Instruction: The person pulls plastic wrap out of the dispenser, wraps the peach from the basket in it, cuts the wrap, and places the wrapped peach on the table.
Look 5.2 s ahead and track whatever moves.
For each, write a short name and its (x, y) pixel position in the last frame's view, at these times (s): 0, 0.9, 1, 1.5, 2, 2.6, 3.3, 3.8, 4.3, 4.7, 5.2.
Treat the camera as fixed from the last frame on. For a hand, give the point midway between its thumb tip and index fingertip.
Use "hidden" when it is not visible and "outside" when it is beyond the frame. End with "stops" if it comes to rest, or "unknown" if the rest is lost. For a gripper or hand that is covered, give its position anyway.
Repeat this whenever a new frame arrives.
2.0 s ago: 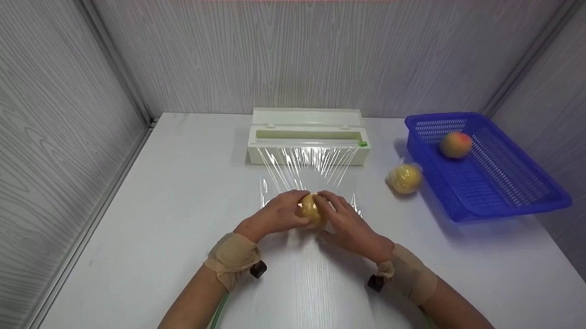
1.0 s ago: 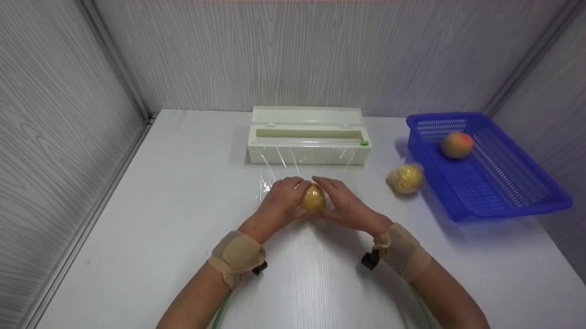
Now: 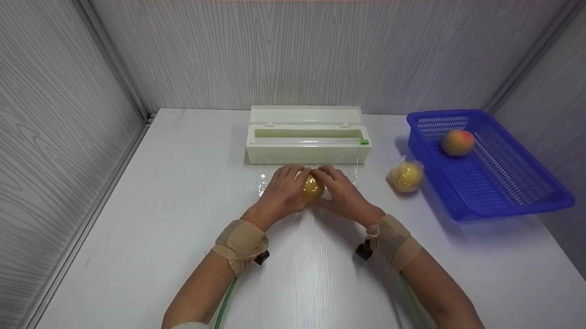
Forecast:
yellow-red peach: (311, 187) (310, 178) (311, 177) (313, 177) (316, 177) (313, 176) stops
sheet of clear plastic wrap: (311, 175) (312, 172) (312, 172) (321, 179) (323, 180) (323, 181) (293, 179) stops
left hand: (306, 180) (305, 173) (305, 173) (312, 173) (313, 175) (314, 176) (340, 143) (357, 139) stops
right hand: (308, 181) (316, 172) (318, 172) (349, 150) (361, 138) (355, 139) (357, 138) (359, 139) stops

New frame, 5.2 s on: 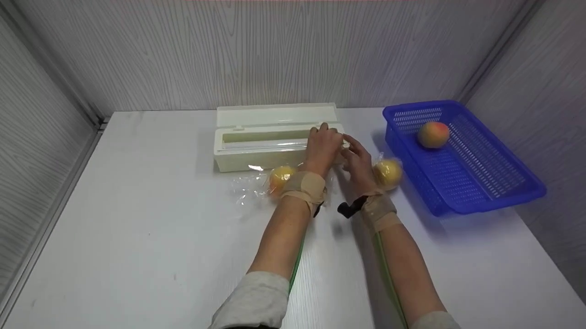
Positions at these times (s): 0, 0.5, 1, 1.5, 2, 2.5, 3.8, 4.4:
small green slide cutter: hidden hidden hidden hidden hidden (298, 146) (228, 151) (224, 151)
left hand: (334, 136) (330, 134) (330, 138) (328, 138) (312, 138) (289, 140) (219, 143) (217, 144)

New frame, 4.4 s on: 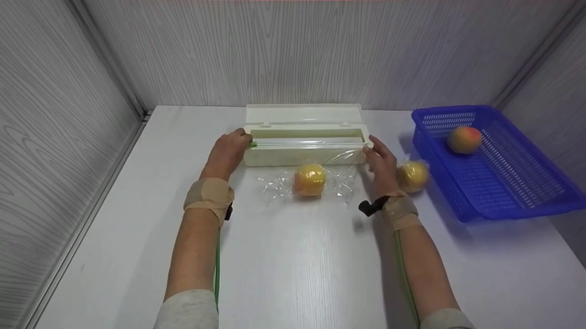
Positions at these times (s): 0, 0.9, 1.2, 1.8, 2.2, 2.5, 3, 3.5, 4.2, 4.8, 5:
yellow-red peach: (309, 180) (309, 180) (309, 180) (311, 176) (310, 178) (309, 184) (309, 195) (311, 200) (320, 203) (318, 200) (319, 197)
sheet of clear plastic wrap: (309, 183) (309, 183) (309, 183) (308, 171) (309, 172) (304, 176) (300, 193) (304, 199) (319, 203) (317, 200) (316, 198)
left hand: (247, 137) (251, 132) (298, 152) (305, 169) (302, 172) (302, 178) (304, 192) (305, 198) (317, 199) (316, 193) (316, 191)
right hand: (364, 138) (364, 136) (361, 135) (312, 173) (311, 175) (308, 181) (307, 191) (310, 196) (315, 195) (309, 193) (310, 193)

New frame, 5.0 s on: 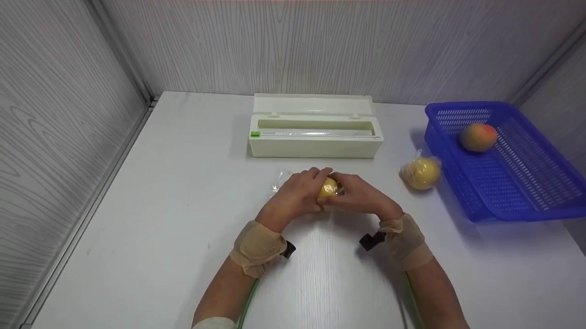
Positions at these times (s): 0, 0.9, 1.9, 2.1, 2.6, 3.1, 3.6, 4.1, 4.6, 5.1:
yellow-red peach: (327, 190) (332, 180) (330, 171) (334, 172) (339, 173) (333, 163) (329, 159) (325, 154) (319, 152) (311, 148)
sheet of clear plastic wrap: (330, 190) (336, 180) (335, 174) (338, 175) (341, 174) (340, 168) (334, 172) (332, 164) (326, 163) (320, 163)
left hand: (324, 184) (333, 169) (334, 164) (336, 165) (345, 171) (341, 156) (323, 140) (331, 146) (326, 143) (312, 133)
right hand: (317, 186) (332, 161) (338, 160) (344, 164) (334, 160) unknown

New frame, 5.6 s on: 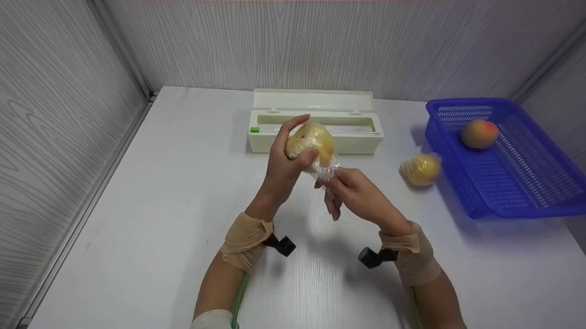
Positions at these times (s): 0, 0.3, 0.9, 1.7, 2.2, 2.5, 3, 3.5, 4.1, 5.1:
yellow-red peach: (310, 144) (306, 144) (321, 154) (343, 160) (338, 174) (322, 157) (329, 162) (322, 165) (330, 169) (300, 167)
yellow peach in plastic wrap: (421, 169) (421, 169) (421, 169) (421, 169) (421, 169) (421, 169) (421, 169) (421, 169) (421, 169) (408, 168)
sheet of clear plastic wrap: (319, 158) (315, 156) (325, 162) (347, 162) (343, 173) (328, 160) (333, 164) (324, 169) (331, 172) (301, 167)
left hand: (309, 128) (302, 124) (330, 148) (341, 158) (345, 169) (329, 145) (330, 141) (327, 144) (330, 143) (303, 163)
right hand: (315, 179) (321, 177) (321, 164) (341, 160) (343, 168) (334, 162) (320, 161) (318, 163) (342, 145) (402, 156)

